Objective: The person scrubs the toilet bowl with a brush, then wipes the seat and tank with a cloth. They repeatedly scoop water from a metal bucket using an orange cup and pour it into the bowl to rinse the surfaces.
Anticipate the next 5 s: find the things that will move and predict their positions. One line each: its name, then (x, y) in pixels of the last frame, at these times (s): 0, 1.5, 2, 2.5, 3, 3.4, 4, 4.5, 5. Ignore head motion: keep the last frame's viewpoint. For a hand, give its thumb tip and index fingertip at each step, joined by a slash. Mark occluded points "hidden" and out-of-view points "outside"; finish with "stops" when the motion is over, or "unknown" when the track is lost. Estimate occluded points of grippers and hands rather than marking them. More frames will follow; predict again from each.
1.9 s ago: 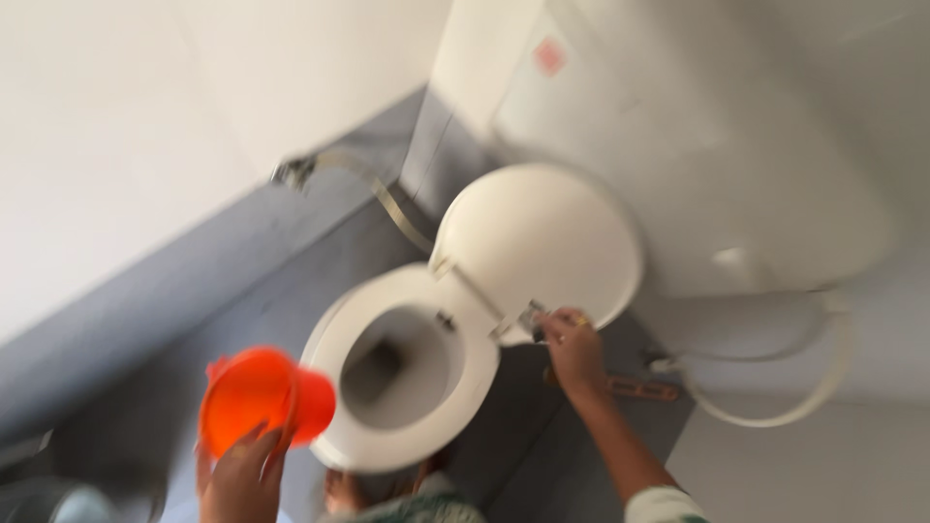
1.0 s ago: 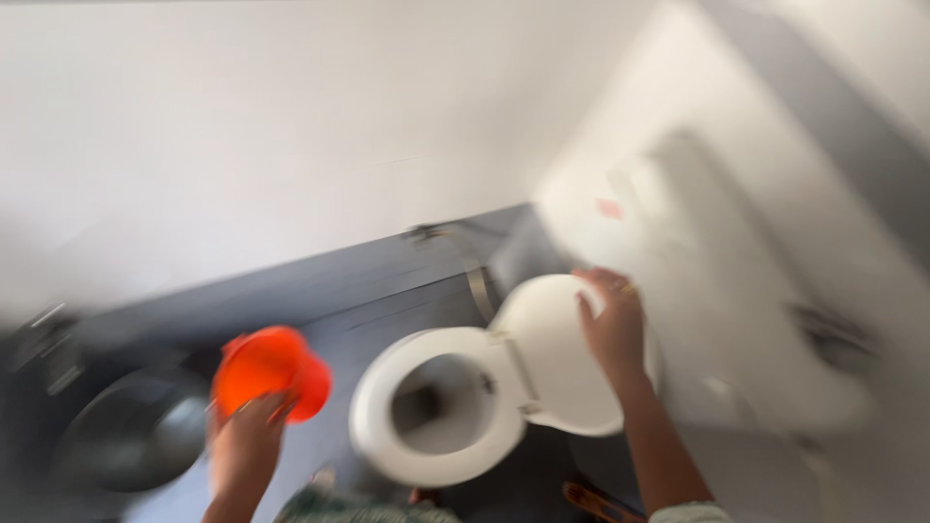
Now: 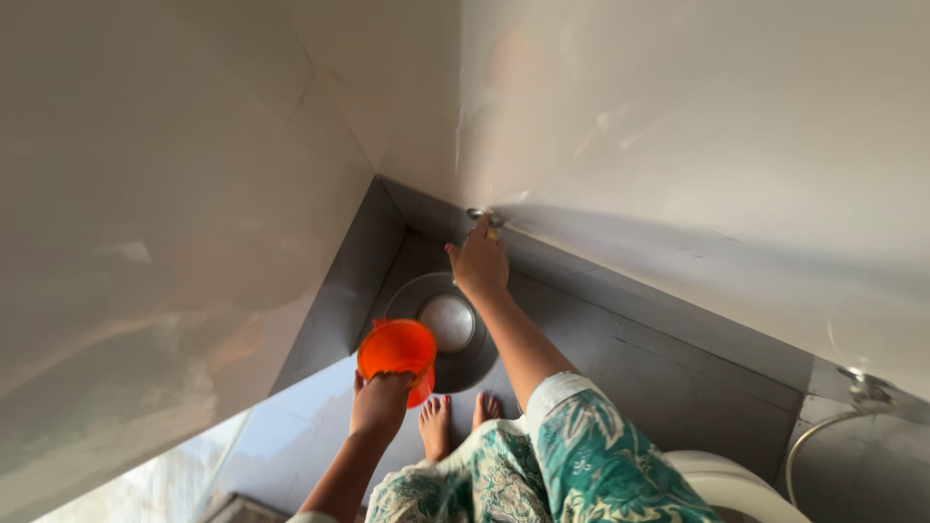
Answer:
orange plastic cup: (398, 360) (426, 323) (431, 326) (507, 351) (659, 519) outside outside outside outside
chrome tap with lever handle: (482, 224) (466, 190) stops
left hand: (396, 388)/(410, 378) (417, 343)/(417, 344) (416, 355)/(415, 358) (466, 401)/(486, 395) (624, 493)/(677, 480) outside outside outside outside
right hand: (449, 253)/(481, 220) (430, 339)/(427, 339) (445, 343)/(440, 337) (502, 417)/(498, 409) outside outside outside outside outside

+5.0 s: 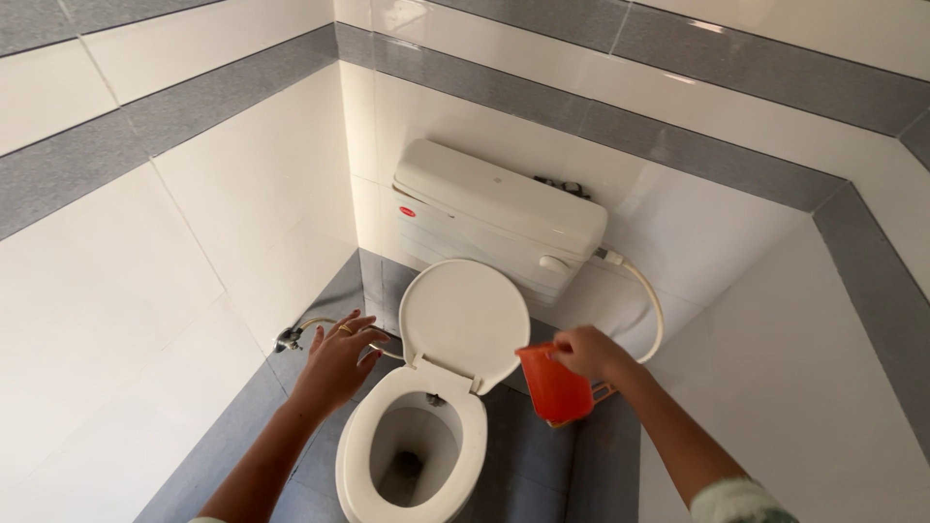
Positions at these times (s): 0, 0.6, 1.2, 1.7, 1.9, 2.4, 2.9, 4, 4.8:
orange plastic cup: (557, 382) (518, 191) (579, 248) (574, 247) (462, 365) outside outside outside outside
left hand: (379, 354)/(386, 342) (381, 329)/(386, 318) (405, 352)/(412, 343) (390, 378)/(394, 366) (360, 425)/(358, 399) outside outside outside outside
right hand: (553, 351)/(560, 351) (511, 161)/(523, 162) (612, 211)/(600, 214) (610, 216)/(594, 224) (469, 339)/(475, 336) outside outside outside outside

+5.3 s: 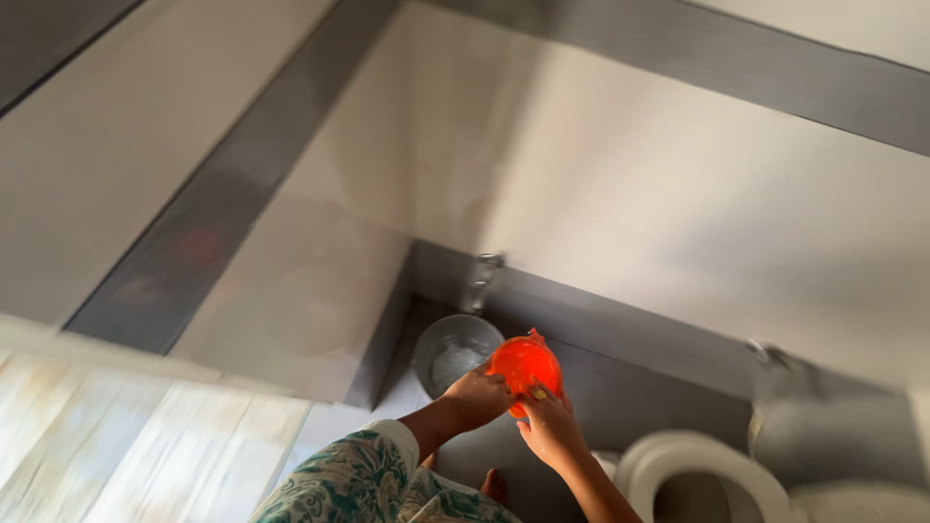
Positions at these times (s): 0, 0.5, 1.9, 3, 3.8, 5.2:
orange plastic cup: (525, 372) (573, 407) outside outside outside outside
left hand: (493, 407)/(501, 403) (528, 425)/(559, 427) (671, 462)/(681, 452) (694, 448)/(704, 447) (678, 481)/(686, 483) (679, 503)/(688, 508)
right hand: (517, 421)/(513, 398) (546, 443)/(554, 438) outside outside outside outside

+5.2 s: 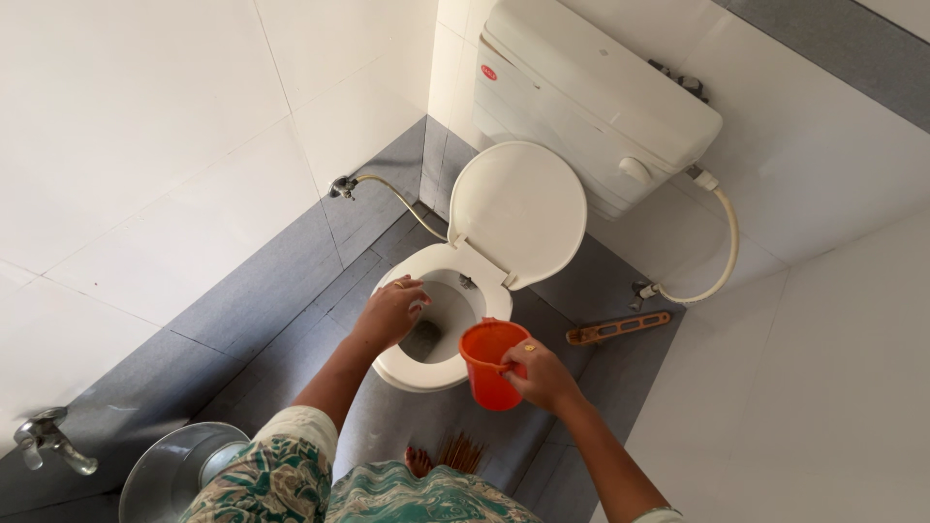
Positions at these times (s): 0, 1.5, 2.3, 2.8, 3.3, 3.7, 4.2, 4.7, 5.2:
orange plastic cup: (494, 365) (459, 384) (339, 430) (306, 448) (302, 442) (313, 398) (337, 361) (334, 363) (333, 369)
left hand: (418, 307)/(427, 303) (368, 329)/(381, 325) (297, 409)/(328, 395) (260, 449)/(291, 434) (280, 438)/(293, 437) (292, 397)/(297, 398) (309, 374)/(324, 372) stops
right hand: (505, 373)/(506, 363) (469, 391)/(470, 382) (343, 443)/(345, 429) (305, 464)/(304, 450) (313, 462)/(314, 443) (381, 424)/(384, 408) (406, 385)/(403, 385) (396, 396)/(395, 396) (404, 397)/(401, 397)

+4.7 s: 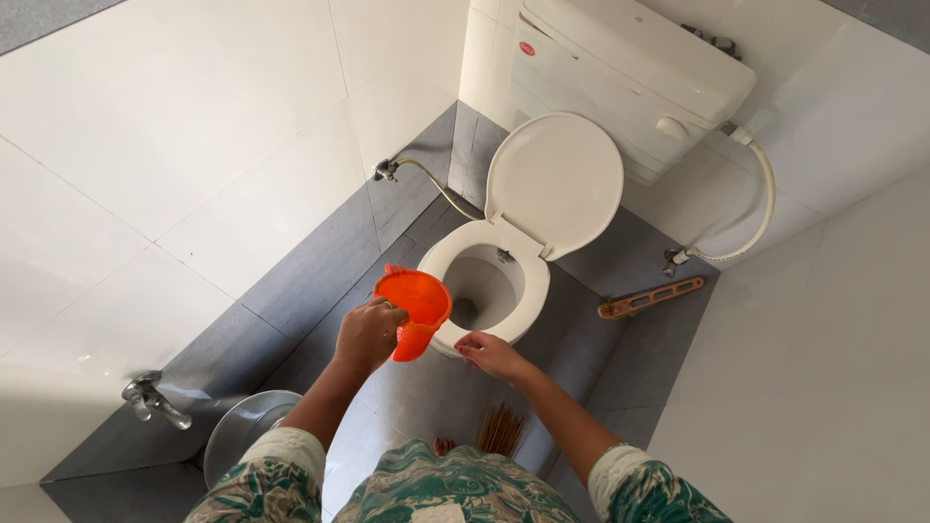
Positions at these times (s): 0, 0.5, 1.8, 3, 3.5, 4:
orange plastic cup: (411, 312) (410, 318) (404, 317) (393, 321) (394, 322) (395, 351)
right hand: (460, 349)/(457, 351) (467, 350)/(462, 352) (455, 326)/(449, 329) (451, 326)/(444, 331) (451, 327)/(445, 331) (446, 340)/(441, 343)

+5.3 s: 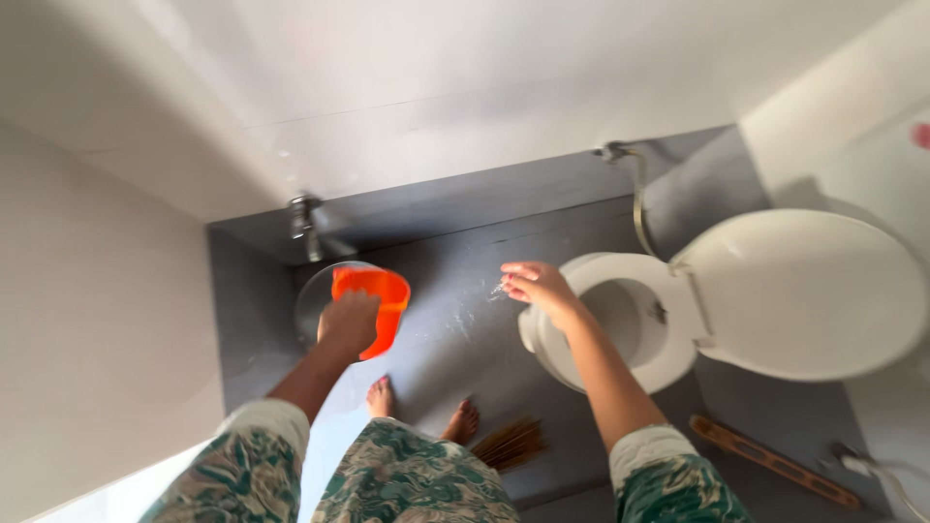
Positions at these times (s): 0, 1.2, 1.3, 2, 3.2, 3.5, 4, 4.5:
orange plastic cup: (372, 308) (442, 439) (450, 461) (387, 436) (378, 377) (435, 335) (546, 353) (567, 418)
left hand: (365, 319)/(370, 313) (435, 468)/(438, 459) (437, 472)/(438, 466) (380, 448)/(381, 447) (372, 412)/(375, 399) (420, 371)/(429, 357) (524, 340)/(529, 324) (556, 344)/(566, 330)
right hand: (509, 277)/(503, 270) (443, 480)/(443, 459) (443, 490)/(449, 474) (385, 453)/(396, 451) (380, 402)/(381, 403) (428, 372)/(427, 365) (555, 355)/(559, 359) (573, 433)/(575, 431)

